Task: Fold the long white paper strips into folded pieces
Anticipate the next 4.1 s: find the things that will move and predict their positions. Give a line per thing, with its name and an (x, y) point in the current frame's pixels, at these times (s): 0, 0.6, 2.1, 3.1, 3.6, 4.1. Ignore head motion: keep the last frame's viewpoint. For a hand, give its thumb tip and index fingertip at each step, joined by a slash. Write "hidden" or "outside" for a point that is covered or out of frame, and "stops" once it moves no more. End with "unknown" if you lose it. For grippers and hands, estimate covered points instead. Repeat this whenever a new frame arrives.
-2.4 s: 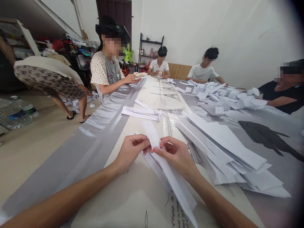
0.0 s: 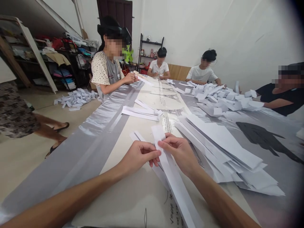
long white paper strip: (171, 171) (171, 173) (169, 176) (165, 181) (163, 181) (162, 177)
left hand: (163, 153)/(160, 161) (166, 158)/(162, 166) (166, 162)/(161, 168) (166, 171)/(157, 178) (165, 169)/(155, 175) (163, 161)/(155, 168)
right hand: (159, 143)/(162, 151) (163, 137)/(163, 147) (162, 139)/(164, 129) (164, 146)/(163, 143) (165, 142)/(161, 140) (164, 138)/(163, 140)

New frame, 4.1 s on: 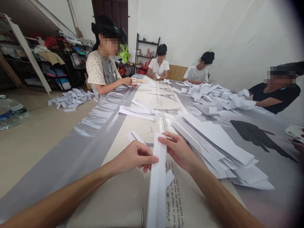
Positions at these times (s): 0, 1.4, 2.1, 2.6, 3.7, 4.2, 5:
long white paper strip: (158, 176) (161, 166) (146, 142) (144, 140) (143, 138) (142, 138) (138, 135)
left hand: (160, 161)/(152, 168) (151, 144)/(148, 151) (142, 134)/(134, 147) (142, 133)/(138, 147) (150, 143)/(144, 150) (150, 143)/(146, 150) (152, 145)/(149, 150)
right hand: (160, 137)/(159, 140) (150, 151)/(147, 153) (153, 149)/(152, 143) (151, 153)/(154, 152) (154, 152)/(155, 151) (155, 151)/(155, 150) (157, 148)/(155, 149)

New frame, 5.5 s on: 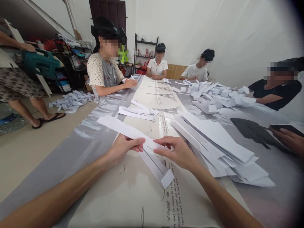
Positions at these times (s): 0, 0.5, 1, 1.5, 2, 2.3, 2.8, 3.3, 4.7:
long white paper strip: (134, 134) (133, 133) (131, 133) (131, 133) (131, 136) (130, 137) (127, 140) (127, 141) (150, 150)
left hand: (146, 139)/(143, 145) (148, 141)/(144, 146) (146, 141)/(143, 146) (151, 146)/(147, 151) (156, 154)/(152, 160) (158, 158)/(155, 163) (153, 161)/(152, 173) (156, 161)/(152, 168) (143, 145)/(141, 149)
right hand: (155, 151)/(153, 144) (154, 148)/(151, 143) (159, 146)/(159, 150) (158, 148)/(161, 154) (156, 152)/(157, 157) (156, 152)/(155, 159) (154, 152)/(151, 163) (152, 153)/(149, 166) (161, 147)/(162, 154)

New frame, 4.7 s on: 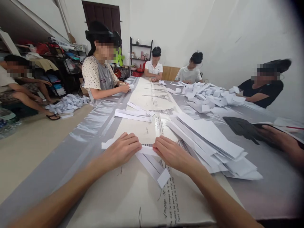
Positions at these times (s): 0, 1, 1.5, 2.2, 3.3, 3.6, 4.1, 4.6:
long white paper strip: (146, 150) (141, 141) (145, 139) (140, 143) (158, 161) (153, 167) (155, 163) (154, 161)
left hand: (139, 146)/(138, 150) (120, 139)/(115, 144) (131, 142)/(136, 130) (131, 143)/(134, 143) (144, 132)/(149, 136) (145, 137)/(149, 141) (138, 135)/(139, 132) (136, 140)/(137, 138)
right hand: (157, 147)/(158, 154) (168, 136)/(175, 143) (164, 135)/(172, 143) (158, 142)/(156, 146) (146, 142)/(147, 145) (137, 154)/(138, 157) (143, 151)/(147, 159) (145, 152)/(147, 164)

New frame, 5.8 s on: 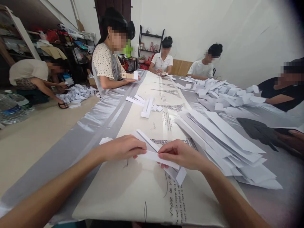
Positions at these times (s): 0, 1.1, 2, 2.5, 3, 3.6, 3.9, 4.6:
long white paper strip: (146, 155) (139, 143) (155, 134) (165, 131) (174, 136) (165, 152) (161, 158) (157, 162)
white paper strip with folded end tab: (157, 149) (157, 149) (157, 149) (157, 149) (166, 162) (147, 155) (147, 157) (144, 158)
left hand: (146, 151)/(138, 160) (146, 150)/(151, 140) (141, 140)/(132, 147) (156, 141)/(159, 146) (157, 152)/(161, 138) (149, 146)/(151, 135) (153, 147)/(156, 133) (151, 147)/(153, 134)
right hand: (159, 156)/(158, 164) (160, 152)/(154, 143) (177, 127)/(178, 141) (163, 130)/(160, 130) (176, 132)/(174, 130) (162, 145)/(164, 127) (159, 143)/(155, 135) (154, 147)/(150, 141)

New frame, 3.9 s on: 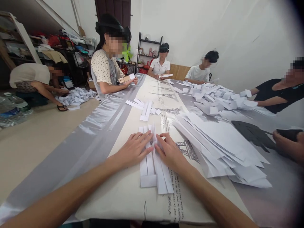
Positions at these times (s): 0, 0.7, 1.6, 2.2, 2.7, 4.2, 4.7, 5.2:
right hand: (158, 145)/(155, 137) (153, 149)/(150, 143) (157, 143)/(154, 136) (157, 142)/(153, 135) outside/(157, 193) (157, 186)/(157, 192) (157, 185)/(156, 190) (157, 185)/(158, 192)

